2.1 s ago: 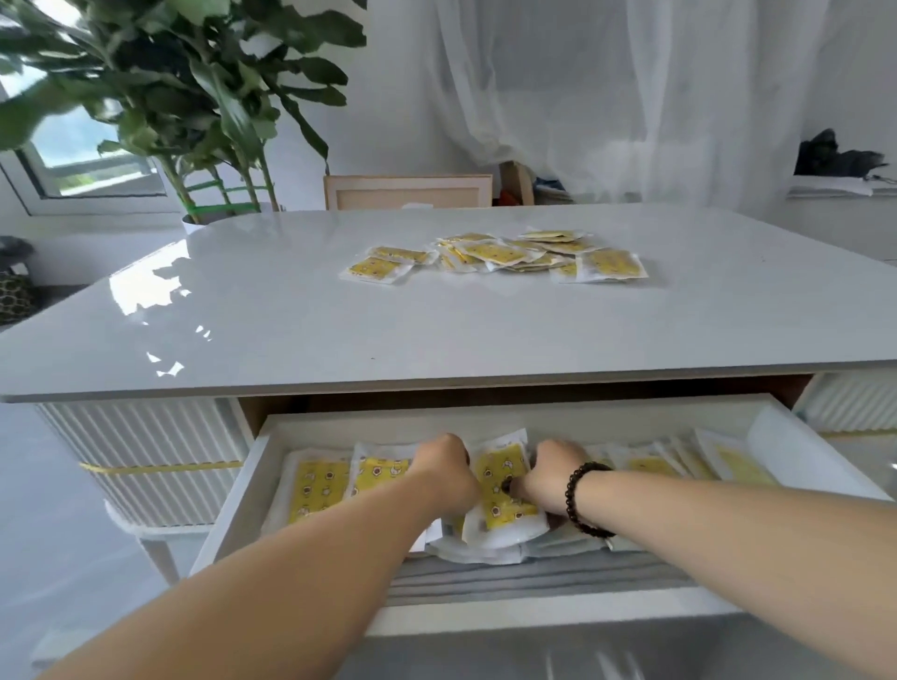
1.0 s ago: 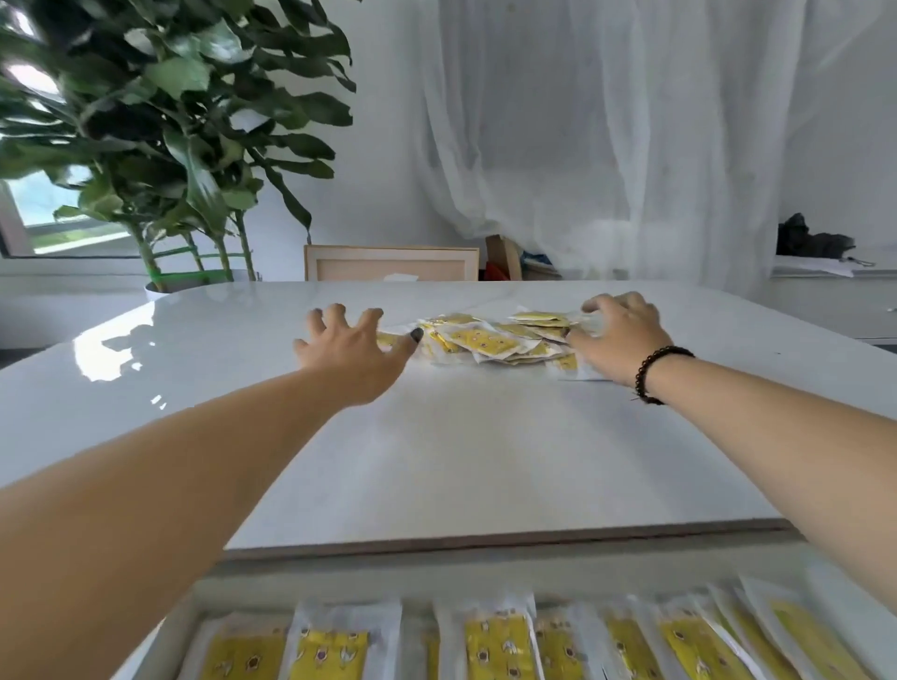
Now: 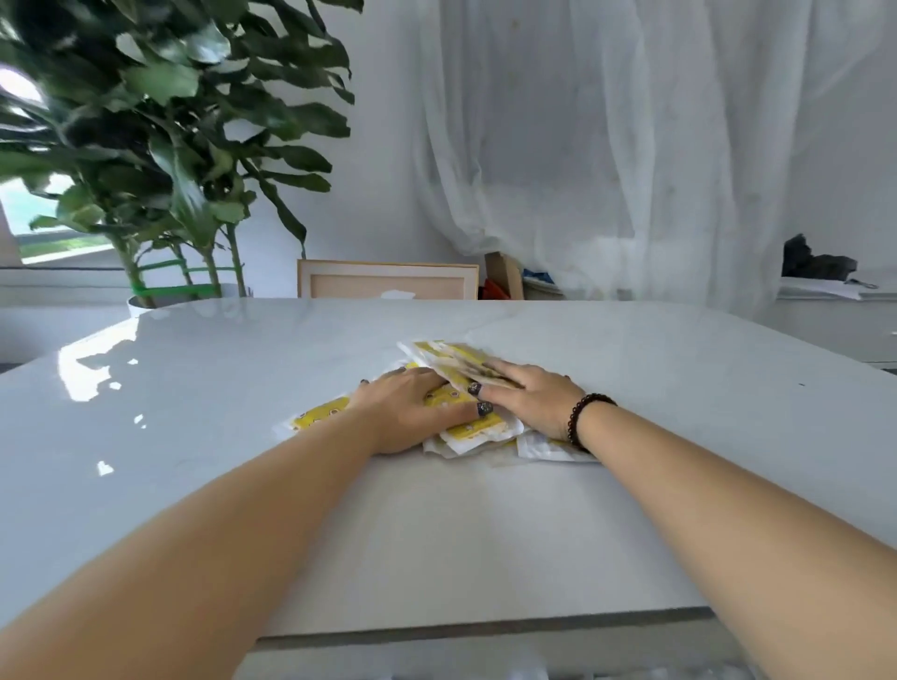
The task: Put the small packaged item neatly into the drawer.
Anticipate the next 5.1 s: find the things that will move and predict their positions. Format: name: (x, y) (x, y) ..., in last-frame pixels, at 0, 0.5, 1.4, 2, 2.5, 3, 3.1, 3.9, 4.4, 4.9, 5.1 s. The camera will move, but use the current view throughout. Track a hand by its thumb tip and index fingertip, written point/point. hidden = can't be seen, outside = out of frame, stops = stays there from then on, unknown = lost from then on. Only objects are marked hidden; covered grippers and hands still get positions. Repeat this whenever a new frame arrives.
pile of yellow sachets: (460, 400) (447, 491) (468, 542) stops
small stack of yellow sachets: hidden hidden (431, 378) (424, 346) (335, 300) (299, 448) (265, 519) outside outside outside outside
yellow patterned sachet: (320, 415) (236, 523) (261, 526) (277, 528) (277, 528) (277, 528) (277, 528) (277, 528) (277, 528) (277, 528) (247, 531)
left hand: (478, 399)/(462, 381) (475, 512)/(445, 456) (417, 368)/(386, 353) (413, 330)/(397, 318) (304, 271)/(270, 277) (230, 397)/(168, 372) (210, 444)/(166, 405) unknown
right hand: (475, 385)/(480, 358) (458, 475)/(479, 419) (488, 394)/(504, 386) (472, 404)/(517, 392) (498, 417)/(522, 402) (429, 301)/(433, 408) (227, 565)/(365, 498) outside (369, 431)/(402, 495) (225, 635)/(257, 599) (252, 570)/(251, 593)

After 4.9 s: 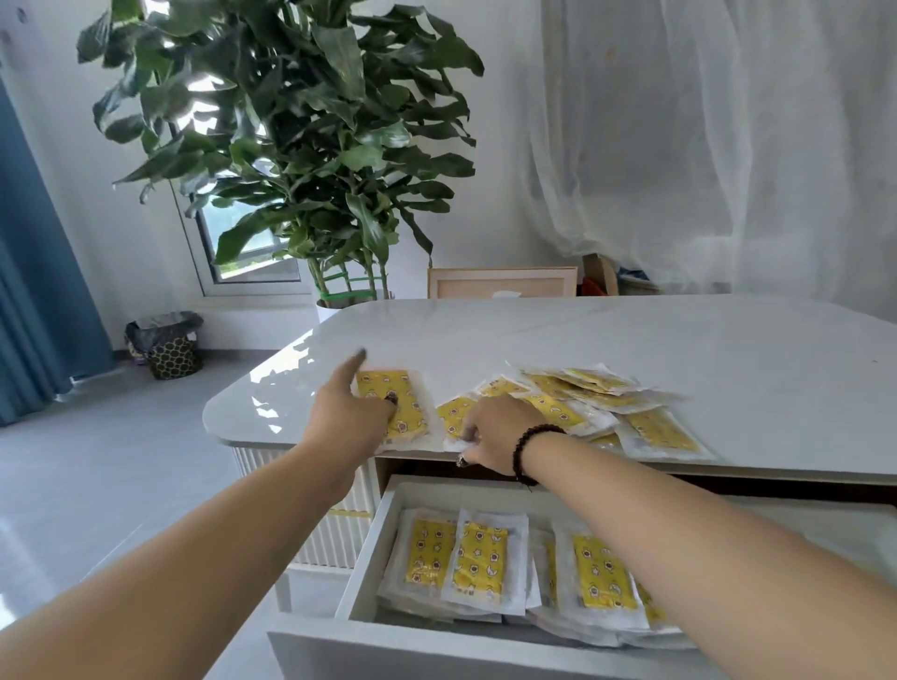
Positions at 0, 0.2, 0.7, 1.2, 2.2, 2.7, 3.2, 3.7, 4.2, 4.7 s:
small stack of yellow sachets: (391, 405) (397, 435) (402, 463) (417, 460) (438, 440) (436, 426) (447, 409) (463, 463) (479, 460) (480, 470)
yellow patterned sachet: (457, 416) (451, 419) (450, 453) (460, 458) (491, 441) (484, 430) (479, 411) (490, 474) hidden hidden
yellow patterned sachet: hidden hidden hidden hidden (596, 379) (582, 327) (553, 407) (575, 510) (570, 516) (548, 462)
left hand: (386, 408)/(368, 351) (378, 432)/(410, 416) (397, 396)/(418, 453) (418, 438)/(416, 441) (440, 420)/(438, 405) (431, 413)/(446, 408) (440, 401)/(453, 392) (476, 427)/(488, 421) (506, 416)/(513, 445) (495, 395)/(475, 468)
right hand: (462, 445)/(468, 440) (471, 420)/(470, 431) (436, 439)/(433, 437) (547, 367)/(546, 361) (648, 388)/(628, 391) (637, 290)/(624, 291) (544, 362)/(550, 313) (530, 463)/(505, 385) (528, 473)/(531, 450) (541, 405)/(567, 385)

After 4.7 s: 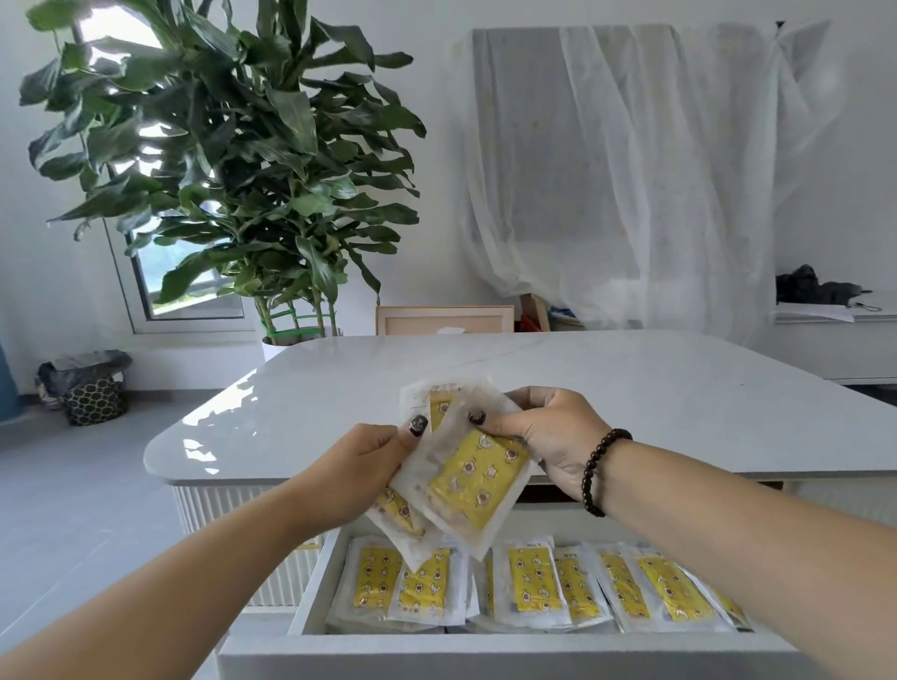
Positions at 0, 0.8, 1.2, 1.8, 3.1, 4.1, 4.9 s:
small stack of yellow sachets: (418, 484) (435, 536) (411, 520) (405, 550) (466, 554) (479, 493) (427, 586)
yellow patterned sachet: (474, 474) (495, 468) (447, 474) (459, 500) (580, 578) stops
left hand: (428, 419)/(414, 484) (477, 443)/(466, 479) (431, 430)/(416, 467) (460, 507)/(441, 502) (483, 533)/(489, 527) (471, 498)/(466, 475) (446, 548)/(439, 529)
right hand: (466, 426)/(488, 409) (453, 416)/(472, 385) (458, 435)/(465, 417) (473, 477)/(463, 447) (578, 559)/(598, 541) (502, 489)/(509, 488) (525, 573)/(537, 563)

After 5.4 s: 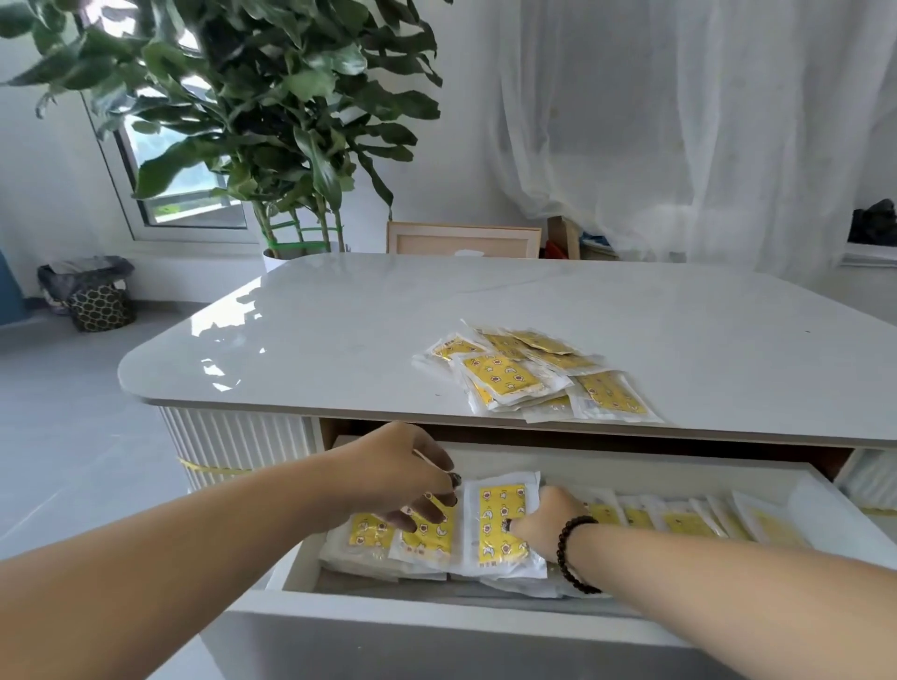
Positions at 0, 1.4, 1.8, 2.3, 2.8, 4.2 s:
small stack of yellow sachets: hidden hidden hidden (471, 358) (429, 333) (404, 293)
yellow patterned sachet: hidden hidden hidden hidden (496, 342) (467, 279)
left hand: (453, 481)/(454, 470) (487, 378)/(486, 373) (505, 368)/(458, 358) (487, 376)/(479, 370) (414, 324)/(411, 320) (398, 291)/(401, 280)
right hand: (506, 518)/(529, 513) (645, 379)/(630, 380) (596, 355)/(592, 359) (531, 368)/(555, 358) (507, 339)/(520, 335) (479, 278)/(473, 293)

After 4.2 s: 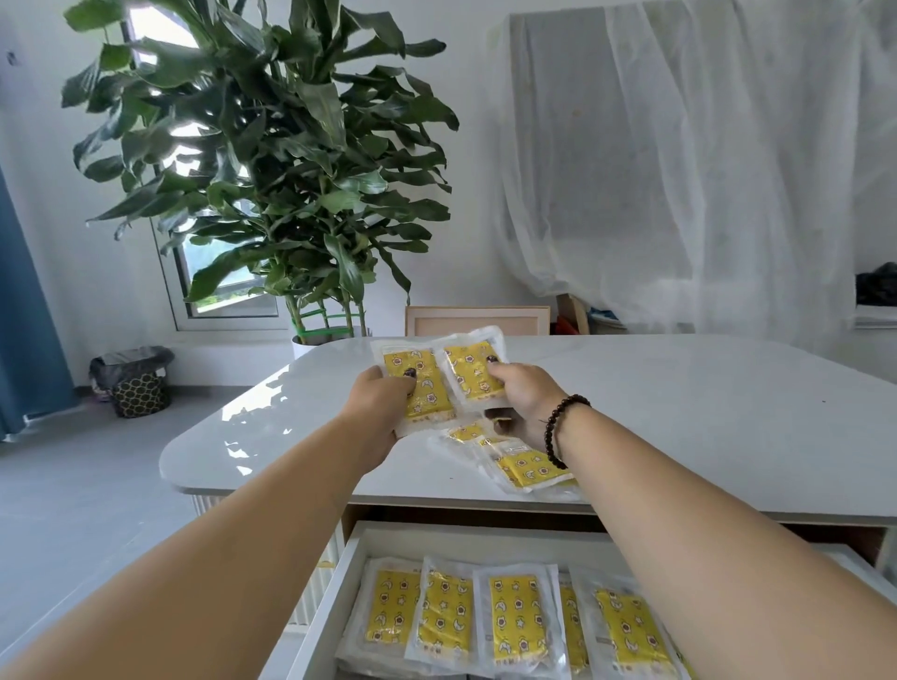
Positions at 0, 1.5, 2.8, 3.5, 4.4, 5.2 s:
small stack of yellow sachets: (418, 384) (450, 398) (429, 437) (469, 449) (468, 465) (477, 587)
yellow patterned sachet: hidden hidden (588, 392) (541, 418) (525, 539) (536, 522)
left hand: (412, 382)/(415, 372) (438, 387)/(440, 378) (418, 434)/(409, 430) (434, 425)/(466, 420) (511, 533)/(520, 509) (502, 537)/(504, 517)
right hand: (484, 367)/(480, 381) (602, 455)/(591, 449) (594, 393)/(588, 374) (574, 438)/(536, 408) (573, 514)/(556, 429) (570, 507)/(557, 480)

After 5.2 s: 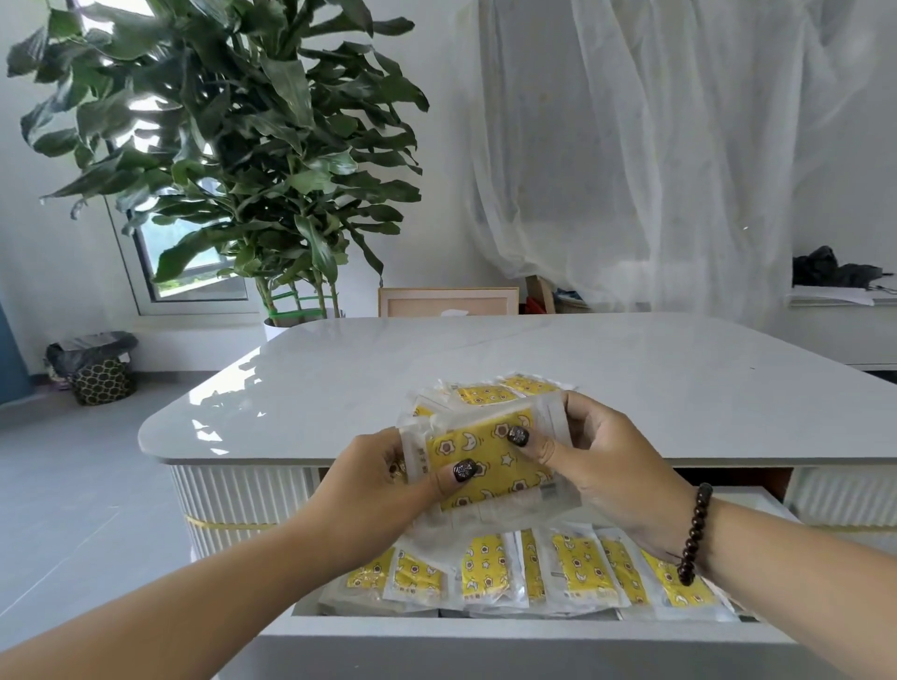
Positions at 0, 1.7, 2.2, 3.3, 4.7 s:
small stack of yellow sachets: (442, 512) (468, 493) (450, 505) (479, 477) (737, 540)
yellow patterned sachet: (491, 458) (637, 549) (620, 555) (626, 559) (626, 559)
left hand: (462, 469)/(465, 457) (477, 495)/(492, 480) (460, 509)/(482, 490) (481, 502)/(447, 423) (478, 503)/(493, 491)
right hand: (517, 441)/(509, 426) (640, 530)/(643, 532) (613, 539)/(639, 557) (505, 422)/(511, 436) (732, 514)/(736, 516)

